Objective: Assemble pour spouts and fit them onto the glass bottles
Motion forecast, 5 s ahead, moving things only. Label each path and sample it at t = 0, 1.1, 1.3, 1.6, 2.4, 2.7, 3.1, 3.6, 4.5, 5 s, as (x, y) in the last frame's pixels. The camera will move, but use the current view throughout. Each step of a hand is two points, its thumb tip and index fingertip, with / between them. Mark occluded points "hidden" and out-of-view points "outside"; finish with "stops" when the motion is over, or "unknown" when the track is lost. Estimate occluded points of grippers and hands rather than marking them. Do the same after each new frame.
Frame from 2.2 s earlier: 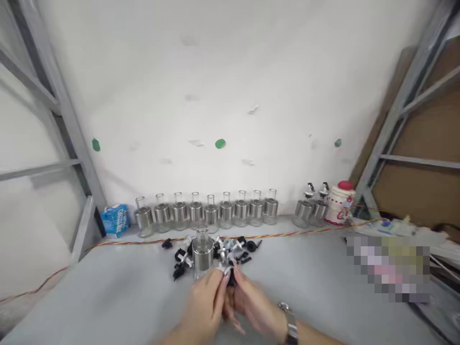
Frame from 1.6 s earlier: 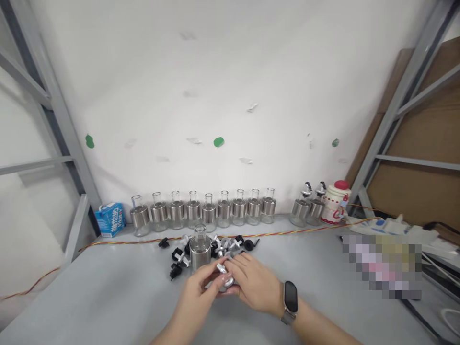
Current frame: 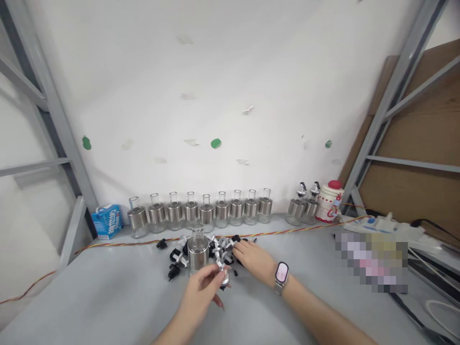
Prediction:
silver pour spout with black base: (224, 274) (223, 274) (223, 275) (223, 276) (222, 279) (217, 279) (218, 281) (218, 283) stops
small black spout insert: hidden hidden hidden hidden (238, 242) (228, 256) (226, 270) (225, 270) hidden hidden
left hand: (227, 271)/(230, 265) (226, 270)/(230, 268) (225, 271)/(229, 268) (226, 272)/(230, 269) (225, 272)/(226, 278) (225, 275)/(224, 279) (224, 280)/(231, 280) (222, 282)/(229, 282) (217, 262)/(222, 283) (223, 271)/(222, 285)
right hand: (237, 256)/(235, 257) (247, 247)/(241, 246) (239, 252)/(238, 250) (241, 253)/(237, 255) (238, 242)/(236, 242) (232, 257)/(229, 255) (228, 269)/(231, 268) (227, 277)/(230, 262) (238, 239)/(239, 247) (245, 252)/(247, 253)

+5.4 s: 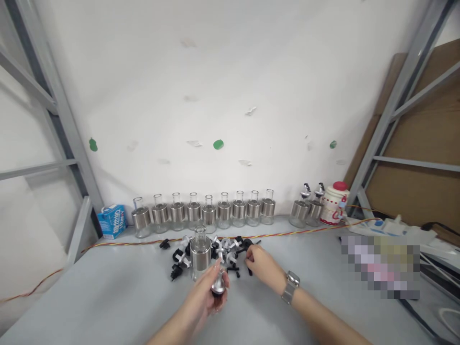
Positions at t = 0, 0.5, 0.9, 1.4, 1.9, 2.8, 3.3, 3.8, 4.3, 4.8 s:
silver pour spout with black base: (218, 285) (219, 284) (214, 285) (222, 287) (222, 290) (222, 283) (224, 288) (227, 287) (226, 289) (226, 294)
black spout lever cap: (249, 266) (233, 271) (231, 269) (238, 259) (239, 261) (231, 278) (237, 277) (239, 286) (235, 286) (235, 288)
left hand: (220, 260)/(225, 278) (236, 279)/(232, 284) (227, 271)/(227, 287) (238, 292)/(231, 289) (229, 273)/(234, 282) (235, 283)/(233, 288) (238, 290)/(225, 288) (237, 284)/(232, 291) (237, 296)/(229, 288) (243, 300)/(234, 294)
right hand: (250, 260)/(247, 260) (234, 258)/(237, 262) (233, 267)/(232, 263) (243, 253)/(244, 257) (241, 252)/(246, 257) (232, 273)/(234, 269) (241, 270)/(242, 256) (243, 280)/(243, 264) (238, 277)/(241, 263) (240, 279)/(242, 266)

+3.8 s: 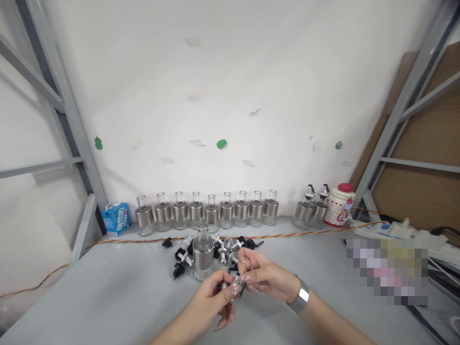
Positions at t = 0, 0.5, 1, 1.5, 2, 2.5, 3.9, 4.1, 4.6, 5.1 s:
silver pour spout with black base: (229, 287) (228, 289) (228, 294) (227, 293) (227, 292) (226, 291) (228, 295) (227, 299) (226, 295) (224, 291)
left hand: (239, 284)/(235, 291) (240, 296)/(231, 288) (246, 300)/(236, 294) (241, 293)/(236, 293) (237, 294)/(236, 296) (234, 290)/(234, 295) (233, 277)/(232, 292) (235, 279)/(234, 291) (226, 268)/(232, 287) (237, 286)/(234, 296)
right hand: (246, 281)/(246, 264) (241, 277)/(244, 263) (242, 280)/(245, 266) (240, 277)/(243, 267) (237, 277)/(243, 267) (237, 277)/(244, 267) (239, 272)/(246, 266) (241, 272)/(247, 266) (249, 273)/(255, 263) (244, 279)/(250, 268)

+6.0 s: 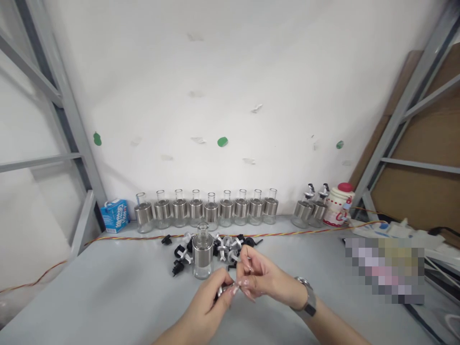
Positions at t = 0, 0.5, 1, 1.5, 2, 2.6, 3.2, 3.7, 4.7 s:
black spout lever cap: (232, 286) (236, 286) (241, 293) (240, 286) (237, 286) (237, 282) (233, 281) (233, 281) (232, 277)
left hand: (234, 287)/(232, 298) (234, 272)/(234, 291) (240, 292)/(234, 301) (233, 280)/(229, 291) (240, 293)/(230, 293) (242, 297)/(232, 293) (233, 286)/(231, 291) (233, 283)/(231, 293) (230, 273)/(226, 286)
right hand: (242, 281)/(251, 268) (244, 278)/(246, 267) (249, 293)/(247, 274) (244, 282)/(249, 265) (245, 279)/(251, 266) (241, 272)/(248, 265) (241, 271)/(250, 264) (240, 272)/(245, 263) (232, 266)/(236, 285)

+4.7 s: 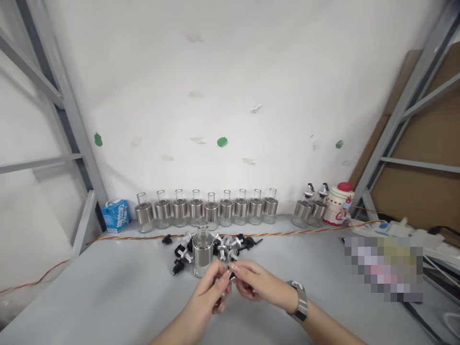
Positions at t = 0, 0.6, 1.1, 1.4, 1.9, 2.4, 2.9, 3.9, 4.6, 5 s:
silver pour spout with black base: (224, 282) (207, 284) (200, 276) (219, 281) (236, 228) (212, 229) (209, 238) (218, 242) (242, 244) (301, 194)
black spout lever cap: (232, 276) (217, 276) (223, 271) (227, 268) (243, 221) (214, 220) (215, 225) (217, 231) (244, 233) (303, 186)
glass bottle with steel sleeve: (203, 251) (203, 251) (203, 251) (203, 251) (203, 250) (215, 261) (215, 265) (216, 267) (239, 269) (294, 209)
left hand: (230, 272)/(226, 285) (222, 264)/(212, 281) (215, 254)/(207, 273) (209, 247)/(228, 257) (208, 253)/(194, 227) (218, 268)/(203, 235) (221, 269)/(214, 246) (223, 285)/(215, 246) (217, 291)/(231, 260) (221, 287)/(235, 273)
right hand: (232, 265)/(236, 284) (233, 264)/(235, 294) (238, 248)/(238, 274) (231, 267)/(229, 261) (248, 219)/(248, 226) (219, 215)/(222, 221) (218, 222)/(222, 229) (219, 256)/(226, 225) (235, 273)/(242, 242) (283, 206)/(299, 197)

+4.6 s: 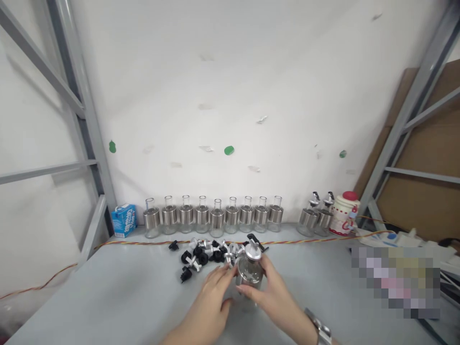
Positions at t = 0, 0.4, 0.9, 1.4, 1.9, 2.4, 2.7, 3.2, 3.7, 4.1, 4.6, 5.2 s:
silver pour spout with black base: (253, 251) (307, 202) (297, 200) stops
black spout lever cap: (256, 241) (310, 195) (298, 193) stops
glass bottle with steel sleeve: (249, 277) (301, 218) (292, 218) stops
glass bottle with steel sleeve: (275, 216) (275, 216) (275, 216) (275, 215) (251, 243) (213, 261) (207, 256) stops
black rubber stopper: hidden (255, 251) (255, 251) (255, 251) (256, 251) (257, 251) (258, 250) (240, 269) (229, 279) (233, 285) (235, 289) (230, 282)
silver pour spout top: hidden hidden hidden hidden hidden hidden (242, 251) (242, 251) (243, 253) (243, 254) (248, 265) (251, 265)
left hand: (224, 300)/(238, 269) (229, 296)/(243, 282) (229, 297)/(242, 288) (229, 296)/(241, 287) (233, 287)/(224, 251) (219, 275)/(207, 247) (210, 265)/(196, 237) (234, 290)/(231, 256) (242, 284)/(235, 274) (247, 291)/(239, 285) (250, 299)/(244, 293) (242, 288)/(235, 277)
right hand: (243, 282)/(250, 250) (288, 214)/(305, 205) (292, 216)/(298, 207) (272, 205)/(277, 204) (255, 235)/(256, 226) (253, 249)/(245, 242) (255, 247)/(255, 246) (243, 260)/(242, 263) (238, 266)/(241, 255) (240, 262)/(245, 256) (248, 250)/(241, 256) (247, 251)/(244, 260)

